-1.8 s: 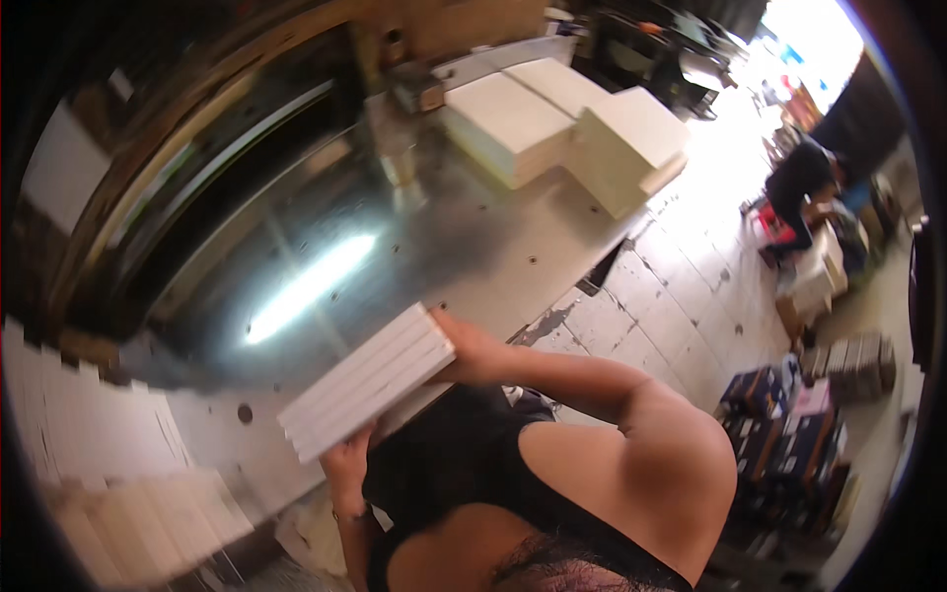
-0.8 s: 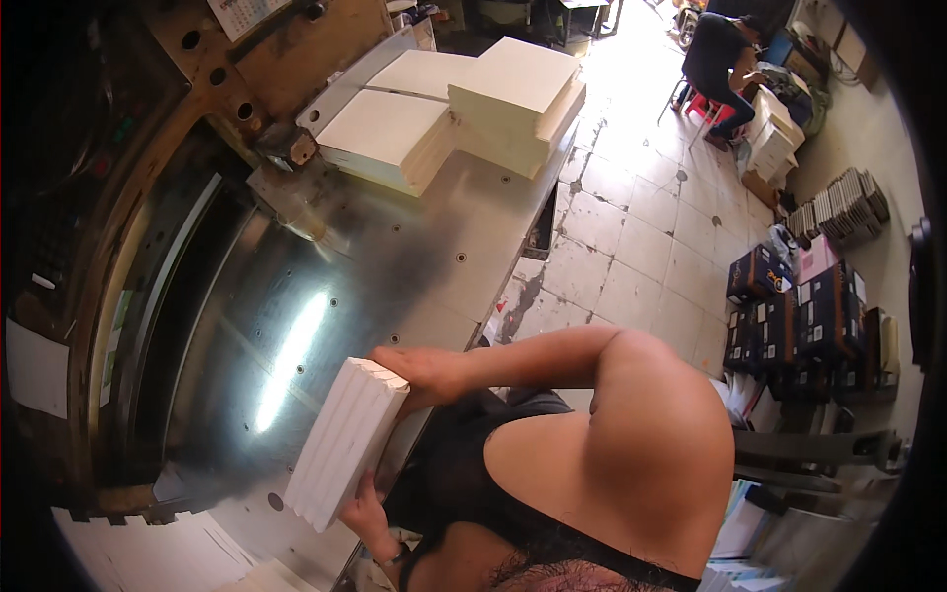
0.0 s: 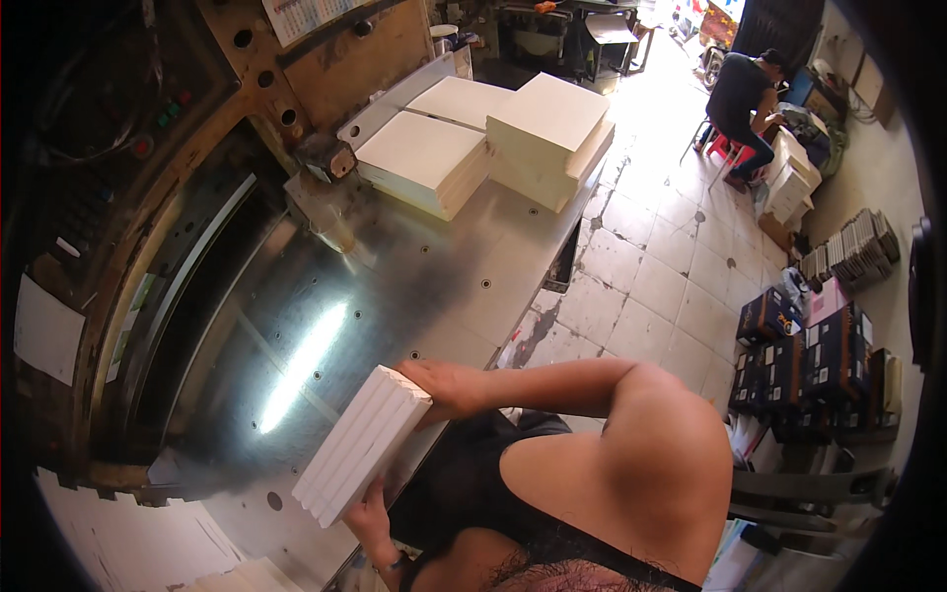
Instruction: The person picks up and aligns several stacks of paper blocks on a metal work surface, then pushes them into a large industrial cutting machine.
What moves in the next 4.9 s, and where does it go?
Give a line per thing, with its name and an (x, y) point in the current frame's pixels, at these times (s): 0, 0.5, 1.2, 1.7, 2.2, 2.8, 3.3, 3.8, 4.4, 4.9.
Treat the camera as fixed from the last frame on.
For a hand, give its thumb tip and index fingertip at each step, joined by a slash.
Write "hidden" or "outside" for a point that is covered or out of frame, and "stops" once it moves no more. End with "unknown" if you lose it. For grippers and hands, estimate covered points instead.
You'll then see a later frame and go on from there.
left hand: (379, 475)/(354, 466) (382, 477)/(359, 469) (382, 477)/(359, 468) (378, 482)/(353, 475) (375, 489)/(347, 480) (376, 489)/(348, 481) stops
right hand: (421, 426)/(393, 384) (416, 422)/(397, 385) (418, 424)/(396, 387) (420, 424)/(394, 385) (430, 416)/(398, 377) (435, 410)/(405, 376) stops

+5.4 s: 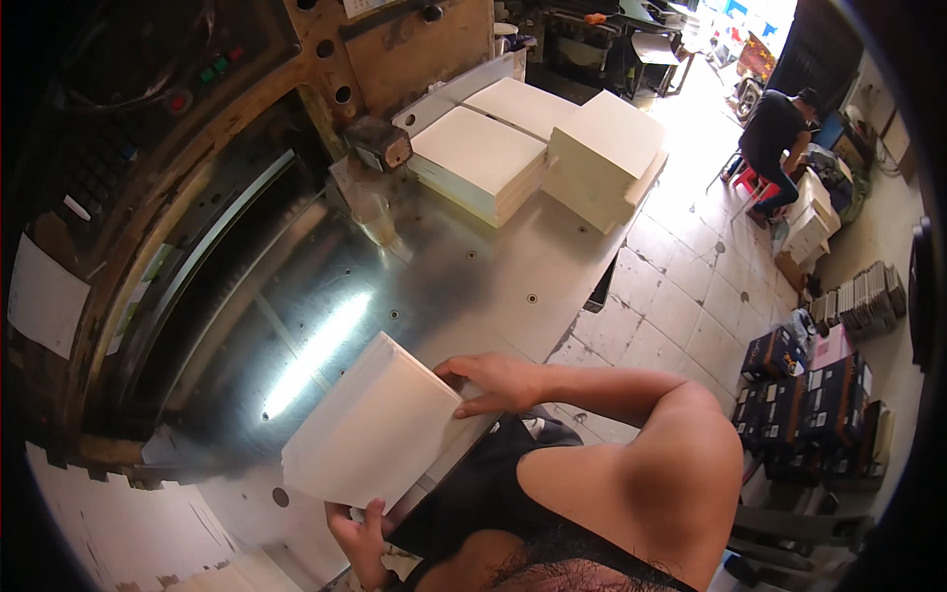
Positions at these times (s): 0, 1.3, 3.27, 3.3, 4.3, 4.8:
stack of white paper blocks: (371, 428) (216, 363) (165, 354) (167, 350) (162, 369) (158, 374)
left hand: (380, 498)/(346, 479) (214, 384)/(208, 404) (152, 379)/(160, 387) (151, 378)/(160, 386) (155, 370)/(160, 383) (155, 375)/(161, 375)
right hand: (456, 416)/(438, 378) (249, 327)/(263, 321) (184, 354)/(185, 332) (187, 351)/(186, 329) (186, 348)/(187, 323) (170, 349)/(170, 320)

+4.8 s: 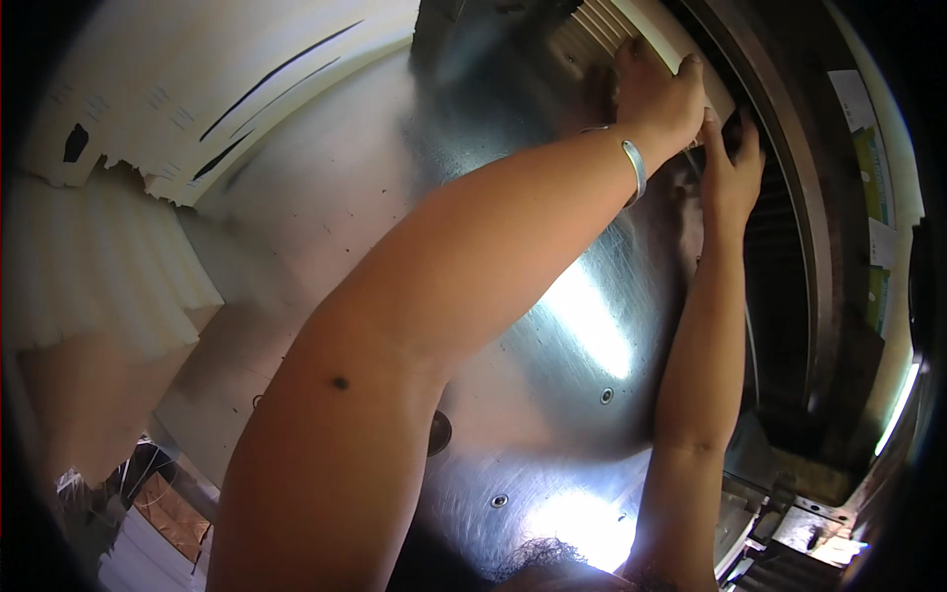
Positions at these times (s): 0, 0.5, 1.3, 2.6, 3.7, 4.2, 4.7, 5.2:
stack of white paper blocks: (661, 44) (655, 41) (656, 40) (697, 95) (666, 45) (671, 55) (691, 100) (664, 70)
left hand: (693, 56)/(656, 47) (698, 58)/(641, 35) (720, 84)/(651, 46) (711, 70)/(655, 50) (714, 87)/(665, 53) (717, 82)/(673, 66) (697, 79)/(660, 63) (620, 31)/(615, 37)
right hand: (712, 110)/(726, 115) (670, 34)/(666, 38) (664, 18)/(658, 24) (585, 485)/(647, 415) (594, 479)/(653, 413) (593, 479)/(653, 413) (585, 480)/(647, 416) (577, 465)/(648, 398)

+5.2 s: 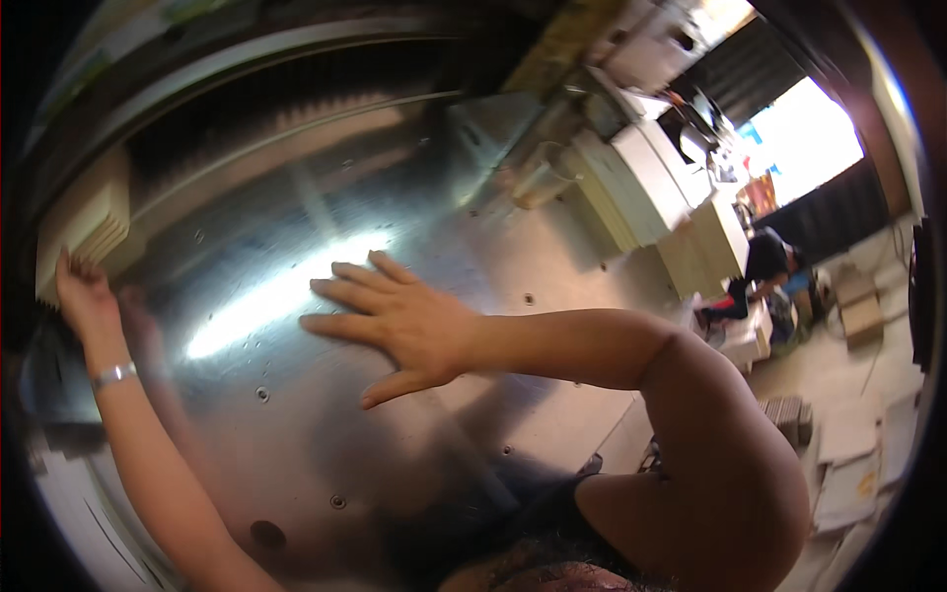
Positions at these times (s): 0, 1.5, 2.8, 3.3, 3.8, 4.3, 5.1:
stack of white paper blocks: (719, 237) (719, 237) (719, 237) (719, 237) (711, 256) (705, 258) (633, 336)
left hand: (74, 237)/(78, 242) (372, 437)/(308, 401) (374, 432)/(318, 397) (375, 441)/(329, 407) (374, 443)/(329, 410) (381, 441)/(335, 410) (535, 479)/(494, 439)
right hand: (373, 400)/(319, 314) (552, 385)/(541, 337) (698, 198)/(699, 186) (702, 301)/(734, 258) (760, 314)/(746, 310) (747, 309)/(725, 294) (689, 383)/(660, 367)

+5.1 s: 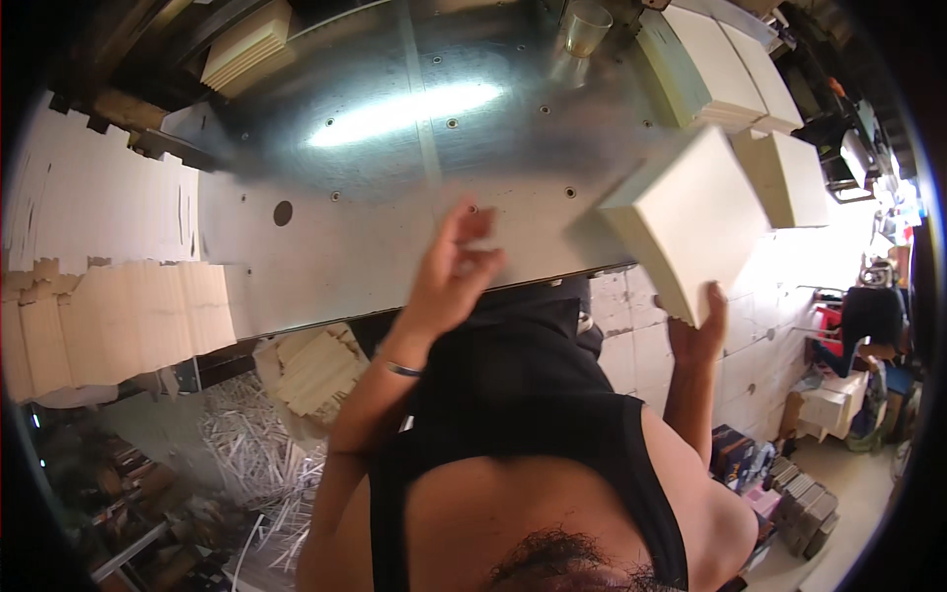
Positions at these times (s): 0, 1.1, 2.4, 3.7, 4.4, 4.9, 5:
stack of white paper blocks: (685, 222) (436, 234) (432, 260) (429, 216) (443, 229) (459, 235) (461, 238)
left hand: (491, 249)/(473, 199) (411, 284)/(377, 211) (391, 313)/(372, 235) (436, 244)/(371, 191) (430, 267)/(404, 241) (434, 277)/(407, 246) (430, 277)/(401, 247)
right hand: (717, 280)/(695, 252) (580, 216)/(574, 153) (546, 282)/(572, 230) (597, 164)/(573, 134) (537, 245)/(545, 213) (528, 249)/(546, 213) (527, 252)/(546, 213)

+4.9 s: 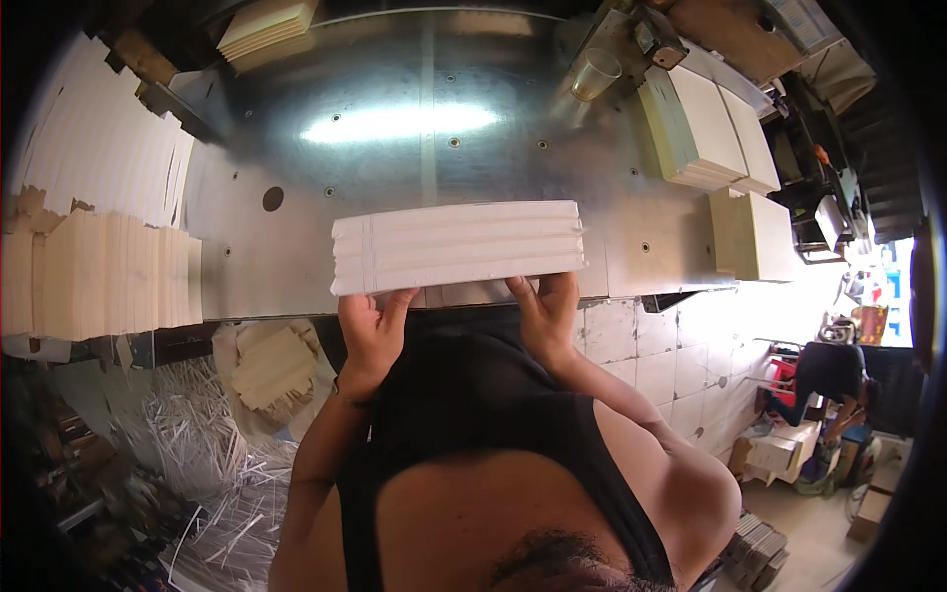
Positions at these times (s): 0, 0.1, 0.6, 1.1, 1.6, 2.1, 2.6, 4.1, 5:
left hand: (413, 286)/(391, 252) (410, 285)/(385, 252) (426, 293)/(395, 240) (428, 294)/(397, 237) (425, 296)/(400, 249) (416, 292)/(390, 246) (422, 298)/(396, 248) (434, 292)/(413, 249) (428, 280)/(413, 237)
right hand: (507, 272)/(529, 240) (506, 275)/(529, 241) (577, 264)/(569, 220) (569, 218)/(592, 233) (631, 504)/(572, 454) (683, 558)/(571, 585) (639, 420)/(653, 396) (501, 288)/(532, 206) (499, 280)/(516, 235)

